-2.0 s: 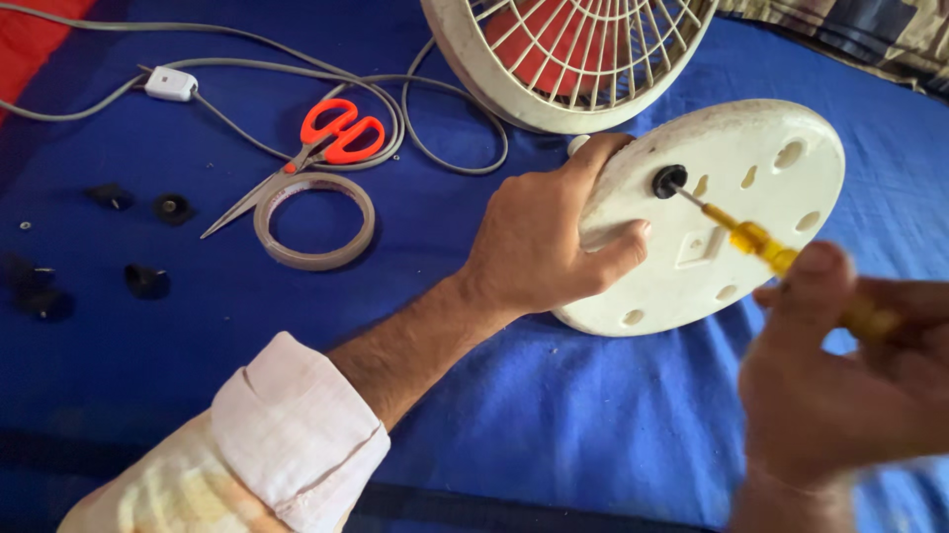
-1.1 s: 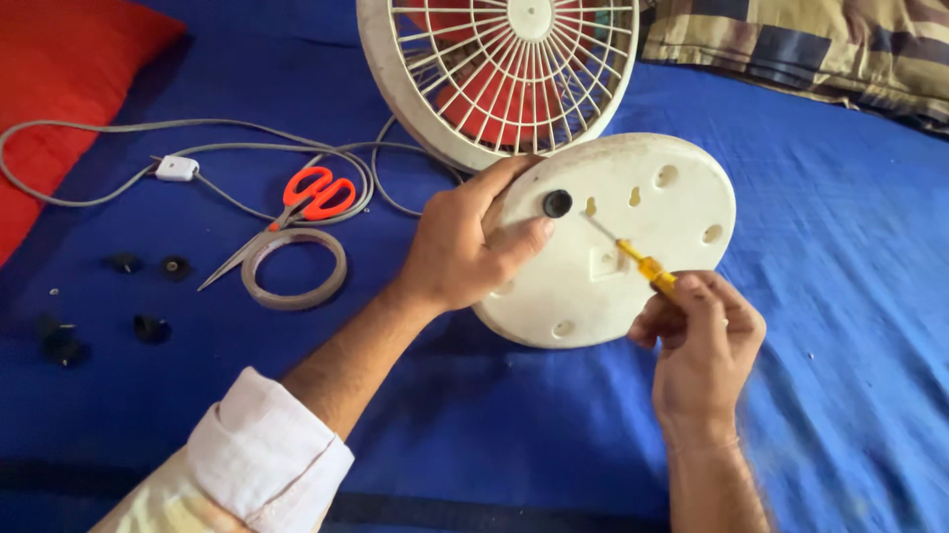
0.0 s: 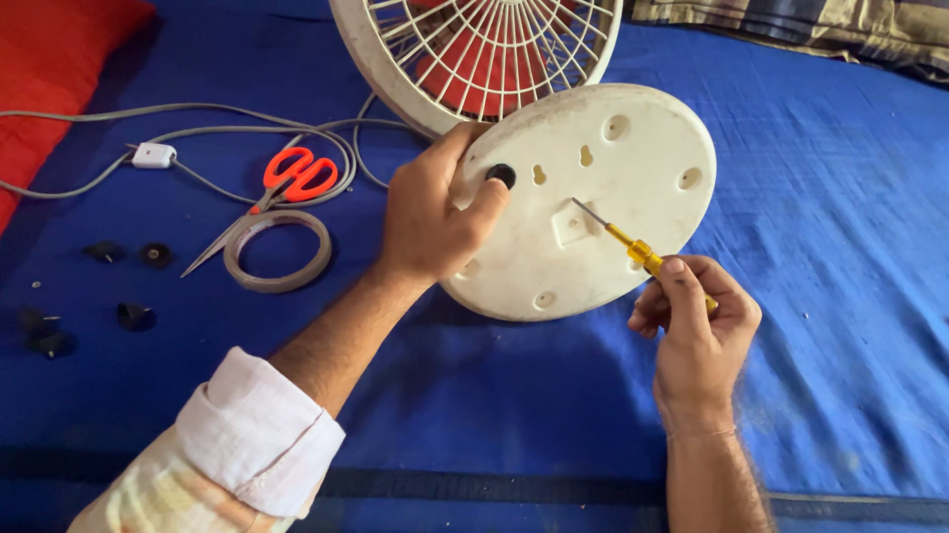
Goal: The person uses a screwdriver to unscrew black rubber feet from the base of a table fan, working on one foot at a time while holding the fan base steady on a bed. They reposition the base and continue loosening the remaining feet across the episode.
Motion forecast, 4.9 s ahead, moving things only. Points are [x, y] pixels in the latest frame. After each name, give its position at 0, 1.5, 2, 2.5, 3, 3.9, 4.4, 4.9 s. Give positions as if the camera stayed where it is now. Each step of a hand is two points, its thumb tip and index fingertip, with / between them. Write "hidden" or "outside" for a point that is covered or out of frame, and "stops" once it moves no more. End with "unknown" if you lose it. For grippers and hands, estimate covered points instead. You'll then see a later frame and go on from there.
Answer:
white table fan: [578, 192] [538, 181] [536, 193] [543, 192] [539, 187] [533, 184] [529, 178] [525, 177]
yellow screwdriver: [645, 256] [579, 231] [562, 231] [560, 213] [574, 206] [543, 202] [565, 199] [567, 204]
left hand: [503, 182]/[500, 138] [494, 186]/[486, 128] [495, 200]/[487, 145] [507, 201]/[494, 141] [506, 197]/[490, 135] [500, 192]/[483, 132] [501, 191]/[482, 126] [501, 186]/[481, 124]
right hand: [676, 257]/[655, 269] [579, 236]/[593, 230] [556, 228]/[574, 224] [554, 204]/[569, 198] [590, 237]/[593, 197] [546, 210]/[567, 212] [566, 226]/[594, 189] [576, 238]/[594, 215]

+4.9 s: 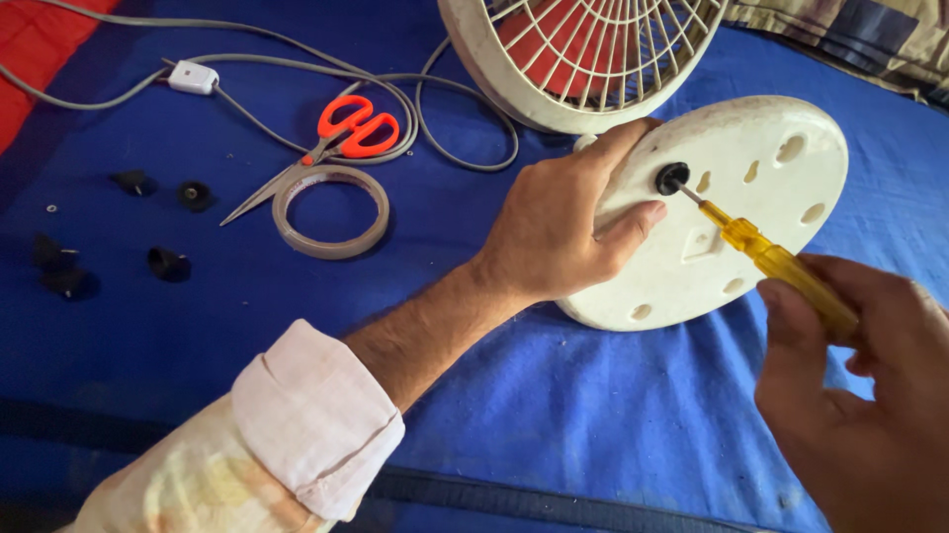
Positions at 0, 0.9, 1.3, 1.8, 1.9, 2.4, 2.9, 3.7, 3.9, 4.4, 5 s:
white table fan: [703, 204] [690, 203] [684, 195] [680, 194] [678, 195] [671, 195] [668, 197] [661, 202] stops
yellow screwdriver: [764, 255] [754, 243] [737, 260] [747, 275] [739, 270] [728, 262] [726, 263] [728, 230] [724, 229] [719, 226] [730, 219]
left hand: [660, 210]/[648, 115] [641, 207]/[628, 111] [639, 204]/[625, 109] [634, 203]/[626, 110] [630, 202]/[621, 112] [625, 206]/[615, 114] [621, 206]/[612, 113] [617, 212]/[601, 113] [615, 211]/[600, 108] stops
right hand: [773, 308]/[811, 280] [795, 233]/[794, 284] [740, 286]/[793, 270] [748, 318]/[793, 317] [742, 310]/[784, 310] [732, 299]/[769, 282] [729, 304]/[768, 286] [734, 255]/[766, 223] [721, 252]/[758, 228] [722, 224]/[752, 248] [739, 233]/[794, 218]

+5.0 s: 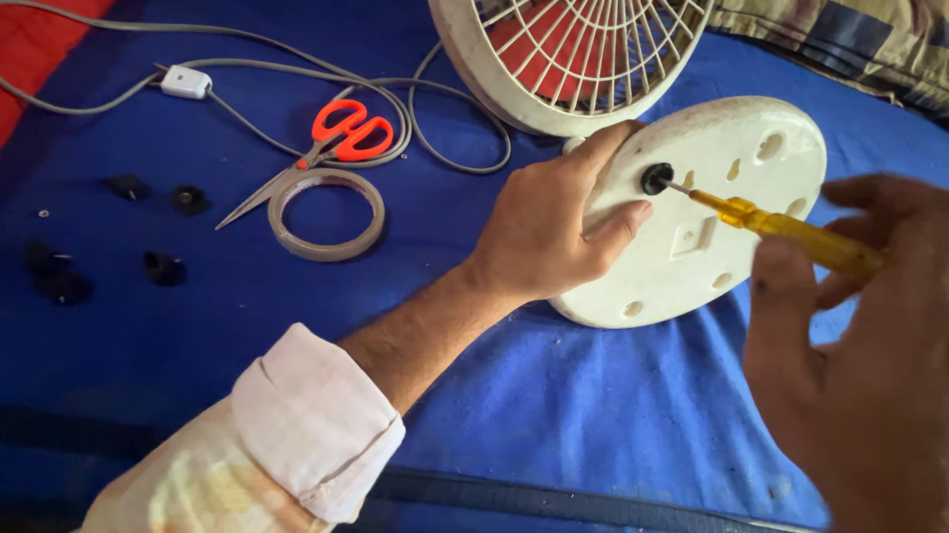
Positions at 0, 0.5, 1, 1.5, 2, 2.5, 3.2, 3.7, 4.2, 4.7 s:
yellow screwdriver: [768, 224] [753, 238] [748, 252] [758, 261] [739, 249] [734, 252] [737, 240] [725, 256] [718, 239] [725, 246]
right hand: [781, 238]/[827, 221] [773, 274]/[802, 247] [755, 271]/[773, 276] [778, 313]/[813, 290] [749, 293]/[776, 260] [740, 295]/[771, 265] [737, 257]/[756, 248] [721, 279]/[770, 257] [724, 256]/[739, 231] [743, 251]/[752, 266]

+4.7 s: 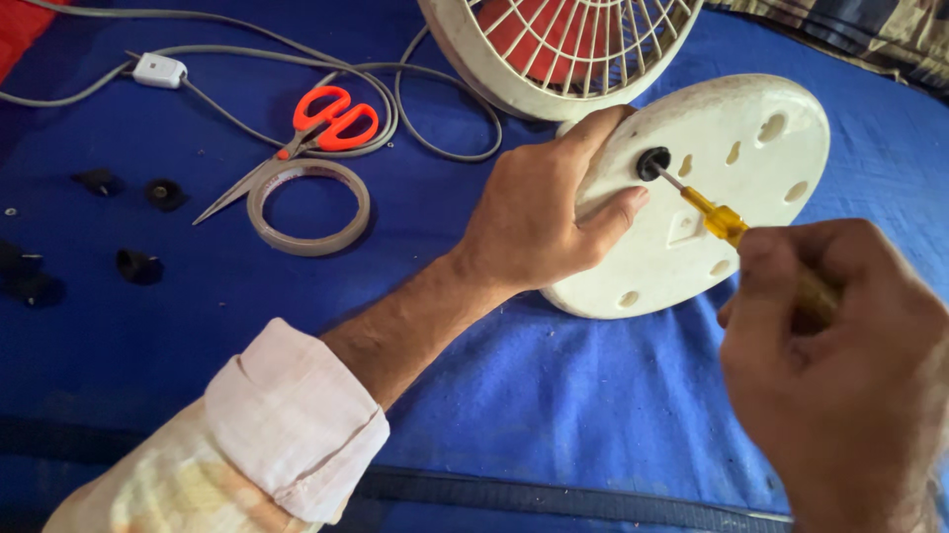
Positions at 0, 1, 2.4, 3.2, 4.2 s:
yellow screwdriver: [738, 234] [759, 246] [745, 218] [746, 211] [762, 212]
right hand: [759, 239]/[767, 255] [755, 285]/[800, 260] [750, 222]/[771, 222] [760, 247]/[783, 213] [775, 247]/[793, 229]

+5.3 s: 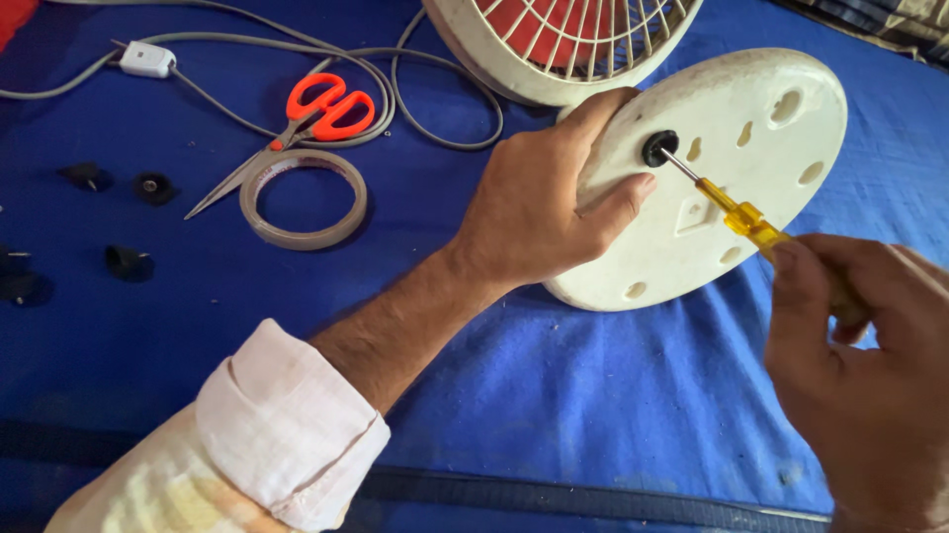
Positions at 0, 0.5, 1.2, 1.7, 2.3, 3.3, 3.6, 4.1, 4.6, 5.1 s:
yellow screwdriver: [761, 232] [799, 238] [765, 224] [765, 226] [766, 222] [773, 225] [769, 219] [777, 202] [762, 229] [753, 215]
right hand: [785, 260]/[786, 256] [800, 291]/[852, 268] [767, 277]/[805, 239] [771, 277]/[807, 251] [774, 278]/[806, 252] [779, 273]/[814, 248] [780, 267]/[810, 241] [787, 236]/[818, 209] [758, 264]/[798, 240] [772, 271]/[780, 216]

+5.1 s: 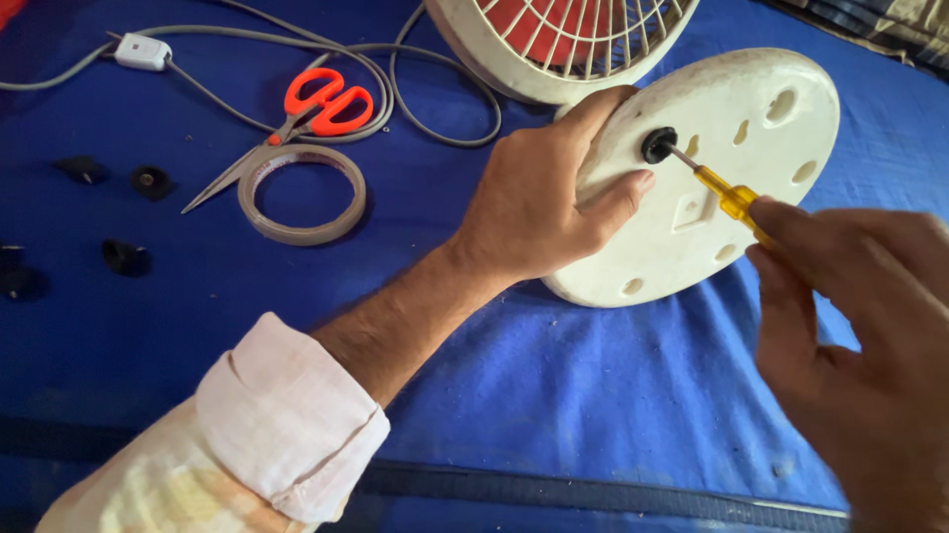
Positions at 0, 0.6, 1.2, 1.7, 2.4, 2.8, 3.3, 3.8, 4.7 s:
yellow screwdriver: [747, 209] [761, 211] [744, 213] [768, 209] [768, 218] [769, 209] [766, 213] stops
right hand: [765, 264]/[773, 210] [759, 246]/[783, 195] [744, 247]/[769, 227] [769, 211]/[783, 203] [791, 227]/[793, 220] [792, 208]/[798, 206] [792, 210]/[790, 213] stops

